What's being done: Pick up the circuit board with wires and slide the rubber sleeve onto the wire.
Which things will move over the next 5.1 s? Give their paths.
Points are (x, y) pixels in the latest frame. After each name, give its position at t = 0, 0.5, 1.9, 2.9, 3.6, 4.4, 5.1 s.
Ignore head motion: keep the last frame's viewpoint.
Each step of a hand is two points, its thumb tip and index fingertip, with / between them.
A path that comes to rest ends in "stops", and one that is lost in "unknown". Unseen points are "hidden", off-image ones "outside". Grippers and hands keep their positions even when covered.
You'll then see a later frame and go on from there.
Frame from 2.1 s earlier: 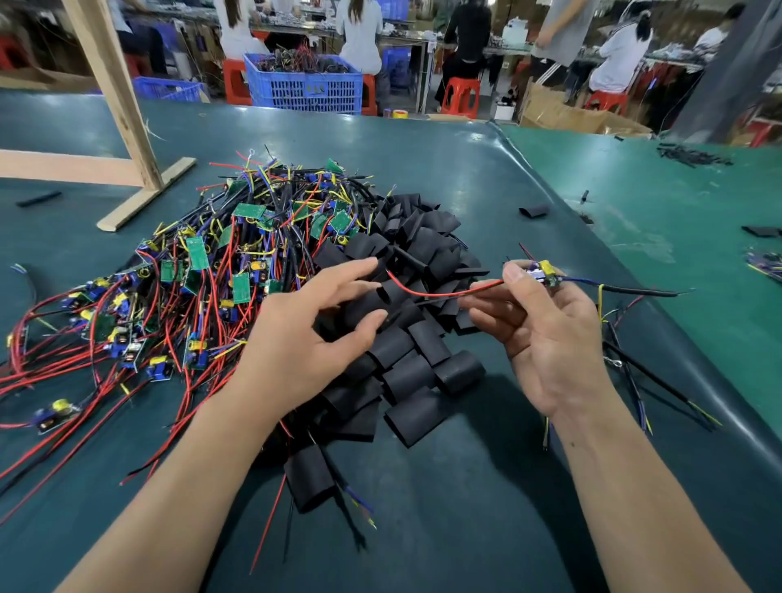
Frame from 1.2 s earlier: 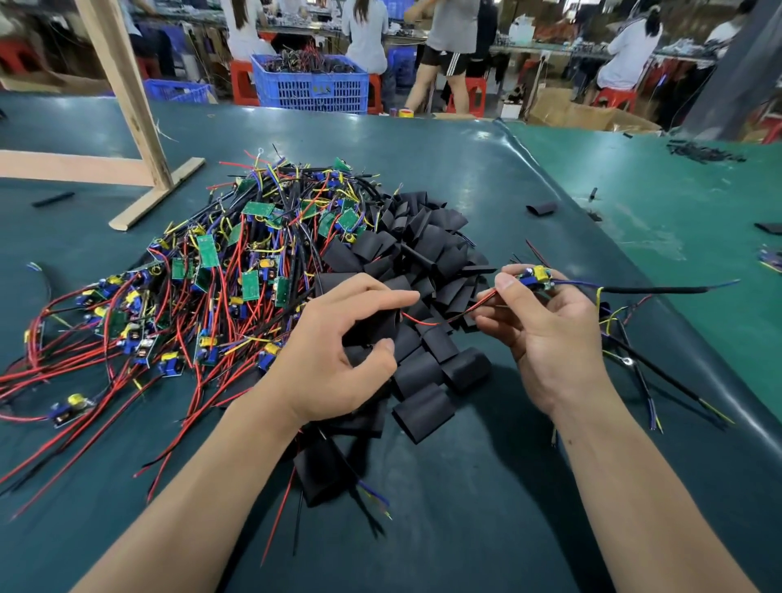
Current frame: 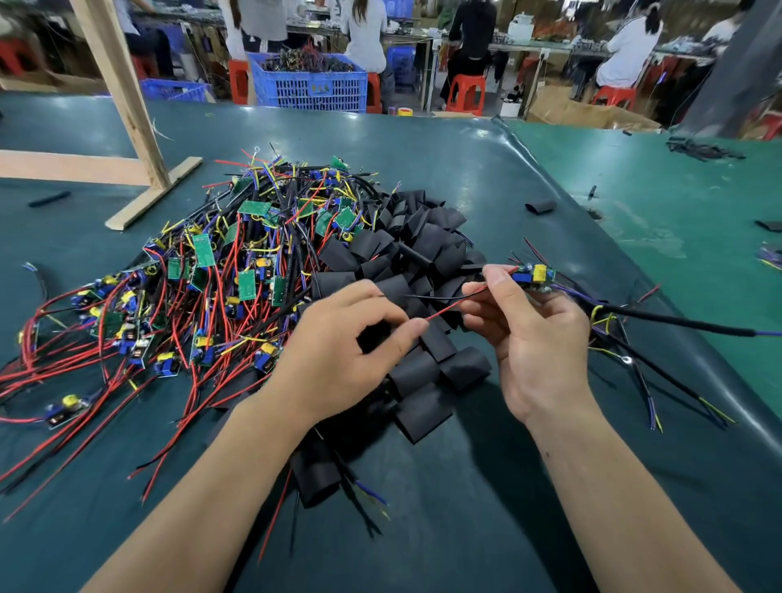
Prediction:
circuit board with wires: (534, 276) (522, 282) (539, 285) (553, 292) (548, 293) (475, 303) (460, 304)
black rubber sleeve: (373, 333) (379, 338) (356, 324) (375, 328) (363, 310) (355, 318) (385, 328)
left hand: (423, 321)/(408, 324) (419, 326)/(429, 318) (391, 320)/(399, 302) (415, 342)/(411, 273) (401, 323)/(388, 264) (381, 310)/(389, 299) (417, 343)/(408, 302)
right hand: (489, 271)/(485, 276) (482, 277)/(473, 285) (457, 292)/(455, 285) (466, 287)/(467, 285) (454, 286)/(452, 281) (487, 268)/(450, 287) (464, 292)/(450, 280)

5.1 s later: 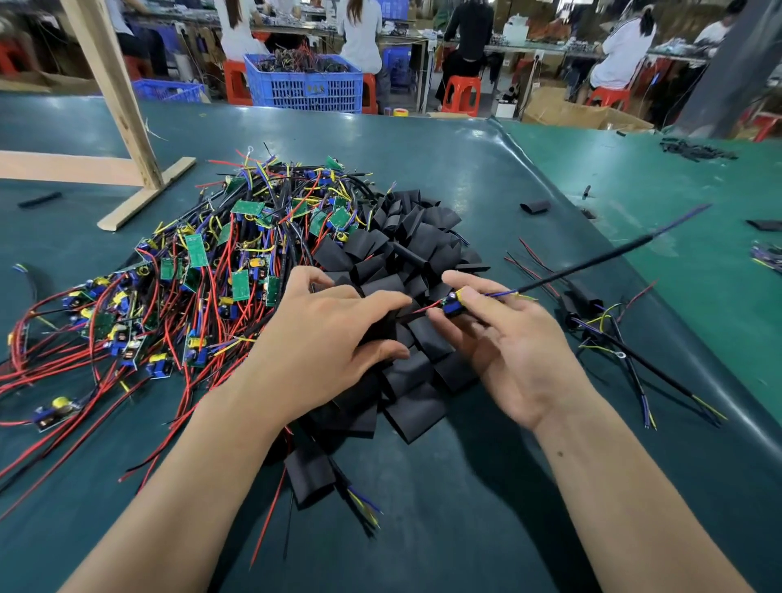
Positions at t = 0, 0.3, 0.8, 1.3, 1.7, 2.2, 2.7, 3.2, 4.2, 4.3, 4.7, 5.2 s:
circuit board with wires: (455, 303) (423, 310) (408, 309) (407, 309) (405, 306) (390, 313) (396, 319) (394, 323) hidden hidden hidden hidden
black rubber sleeve: (379, 328) (380, 321) (373, 324) (373, 319) (376, 316) (380, 315) (389, 320) (390, 323) (584, 300) (582, 300) (573, 302) (573, 302)
left hand: (411, 342)/(402, 301) (422, 344)/(406, 278) (418, 355)/(398, 300) (421, 337)/(393, 298) (397, 331)/(395, 293) (401, 336)/(396, 289) (399, 337)/(397, 299) (389, 339)/(391, 315) (358, 305)/(350, 292) (346, 306)/(333, 289) (320, 283)/(311, 275) (265, 284)/(263, 278)
right hand: (459, 291)/(444, 279) (429, 299)/(430, 289) (420, 318)/(415, 294) (423, 314)/(408, 295) (433, 303)/(429, 282) (442, 298)/(439, 292) (443, 305)/(437, 301) (456, 290)/(453, 288) (576, 284)/(569, 293) (573, 283)/(552, 295) (500, 281)/(484, 292) (472, 294)/(457, 308)

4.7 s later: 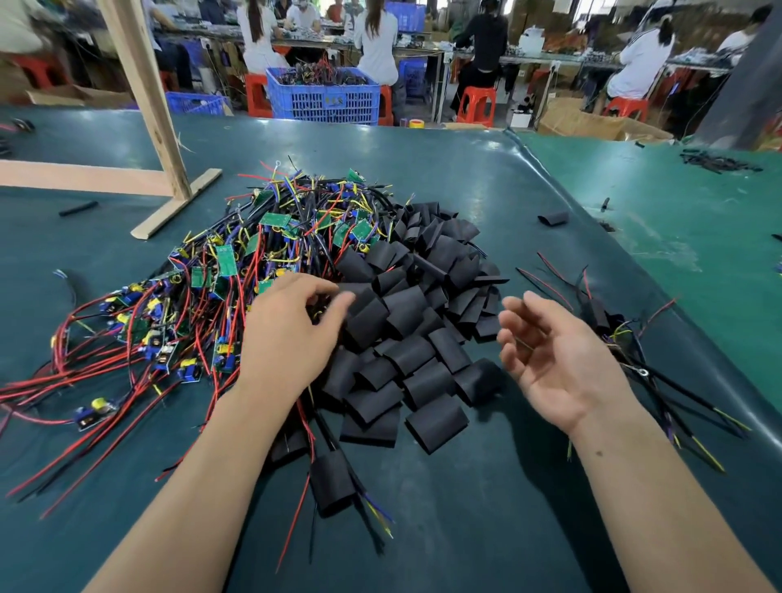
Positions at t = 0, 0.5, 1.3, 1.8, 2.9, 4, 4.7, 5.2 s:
circuit board with wires: hidden (296, 295) (424, 290) (451, 325) (503, 303) (518, 295) (560, 285) (564, 288)
black rubber sleeve: hidden hidden hidden hidden hidden (405, 332) (393, 321) (390, 319)
left hand: (343, 294)/(335, 286) (291, 293)/(288, 287) (403, 296)/(422, 290) (426, 325)/(437, 303) (441, 374)/(412, 355) (413, 331)/(411, 310) (398, 336)/(406, 302) (394, 333)/(402, 293)
right hand: (520, 294)/(505, 305) (493, 307)/(477, 321) (461, 302)/(415, 322) (465, 303)/(450, 306) (502, 306)/(503, 286) (518, 293)/(520, 279) (535, 287)/(548, 247) (534, 287)/(553, 254)

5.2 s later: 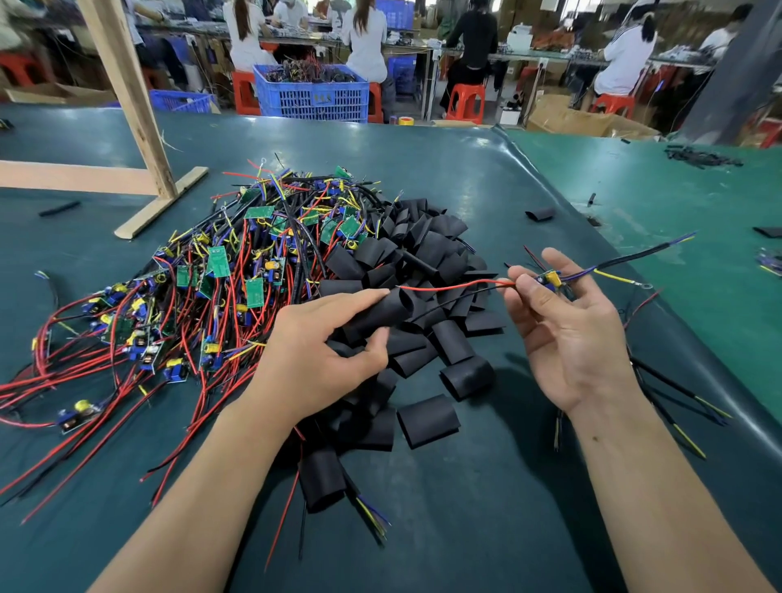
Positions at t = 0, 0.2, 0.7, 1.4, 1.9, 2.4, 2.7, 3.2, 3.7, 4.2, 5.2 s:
circuit board with wires: (549, 281) (551, 284) (540, 288) (527, 290) (460, 306) (441, 306) (442, 302) (437, 307) (431, 313) (428, 320) (411, 326)
black rubber sleeve: (378, 314) (380, 314) (372, 310) (381, 316) (402, 325) (400, 321) (401, 321) (401, 323) stops
left hand: (382, 328)/(389, 289) (385, 332)/(388, 290) (380, 322)/(380, 280) (384, 332)/(386, 290) (407, 345)/(405, 310) (403, 336)/(402, 297) (405, 334)/(405, 298) (402, 337)/(403, 295) (403, 338)/(402, 297) (407, 345)/(407, 301) (407, 346)/(404, 312)
right hand: (519, 280)/(538, 247) (529, 279)/(542, 250) (510, 282)/(531, 262) (490, 289)/(518, 262) (425, 319)/(449, 291) (457, 302)/(443, 286) (459, 309)/(458, 289) (448, 317)/(452, 292) (443, 317)/(441, 302) (442, 327)/(441, 313) (440, 320)/(432, 315)

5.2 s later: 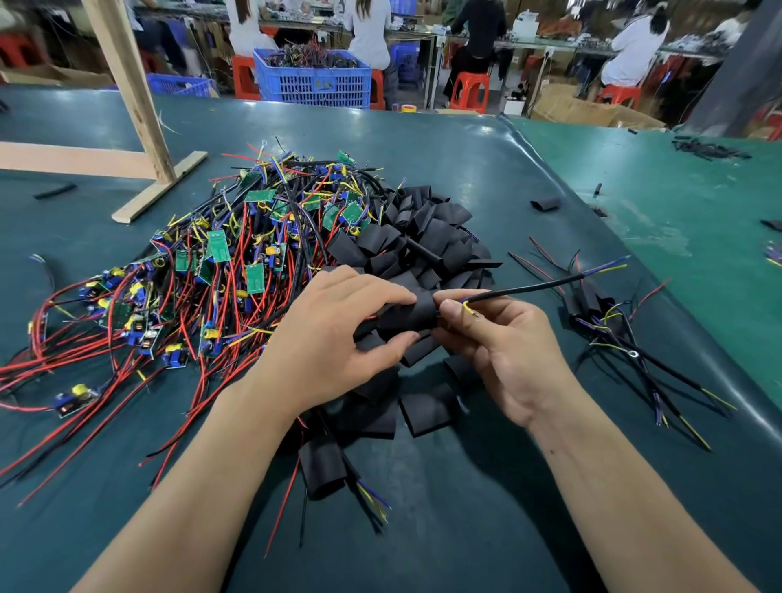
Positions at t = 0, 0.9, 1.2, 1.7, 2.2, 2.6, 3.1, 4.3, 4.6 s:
black rubber sleeve: (408, 314) (402, 305) (405, 306) (408, 311) (579, 284) (577, 291) (574, 302) stops
left hand: (410, 333)/(407, 299) (402, 320)/(399, 287) (403, 323)/(400, 289) (406, 329)/(406, 294) (322, 264)/(314, 254) (304, 275)/(295, 261) (295, 273)/(287, 268) (296, 278)/(296, 280) (292, 270)/(291, 269)
right hand: (445, 308)/(436, 302) (451, 308)/(440, 280) (460, 289)/(435, 284) (433, 316)/(425, 307) (592, 288)/(587, 298) (590, 280)/(528, 291) (506, 294)/(492, 295) (540, 309)/(536, 303) (502, 332)/(508, 333)

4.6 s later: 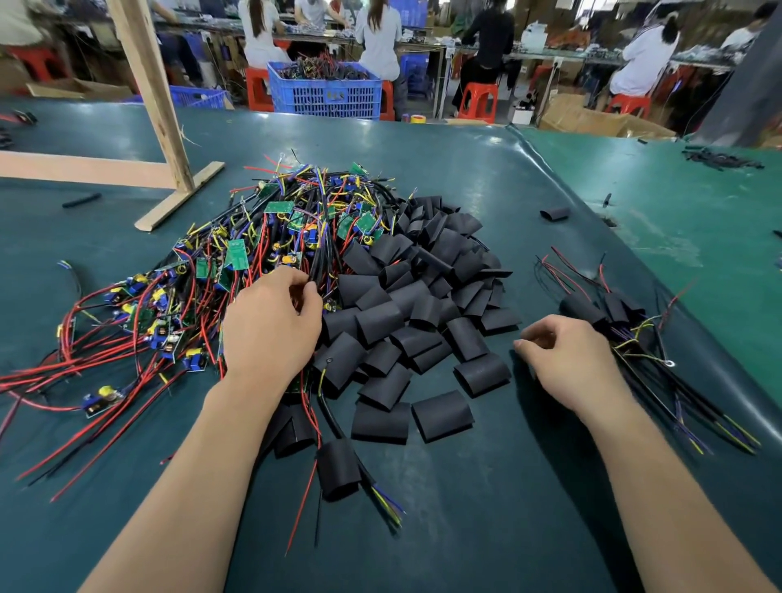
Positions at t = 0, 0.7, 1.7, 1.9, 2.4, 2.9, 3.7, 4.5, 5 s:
circuit board with wires: hidden (274, 298) (256, 268) (217, 237) (345, 227) (453, 301) (507, 289) (538, 290) (540, 298)
left hand: (308, 278)/(307, 277) (259, 238)/(262, 228) (246, 247)/(245, 248) (194, 214)/(187, 220) (344, 230)/(332, 202) (438, 322)/(442, 304) (408, 344)/(397, 306) (402, 366)/(403, 353) (398, 382)/(396, 332)
right hand: (513, 340)/(519, 342) (451, 342)/(453, 340) (449, 339)/(444, 341) (448, 337)/(445, 339) (448, 330)/(443, 336) (466, 298)/(462, 294) (513, 291)/(514, 270) (511, 296)/(520, 270) (508, 292)/(521, 281)

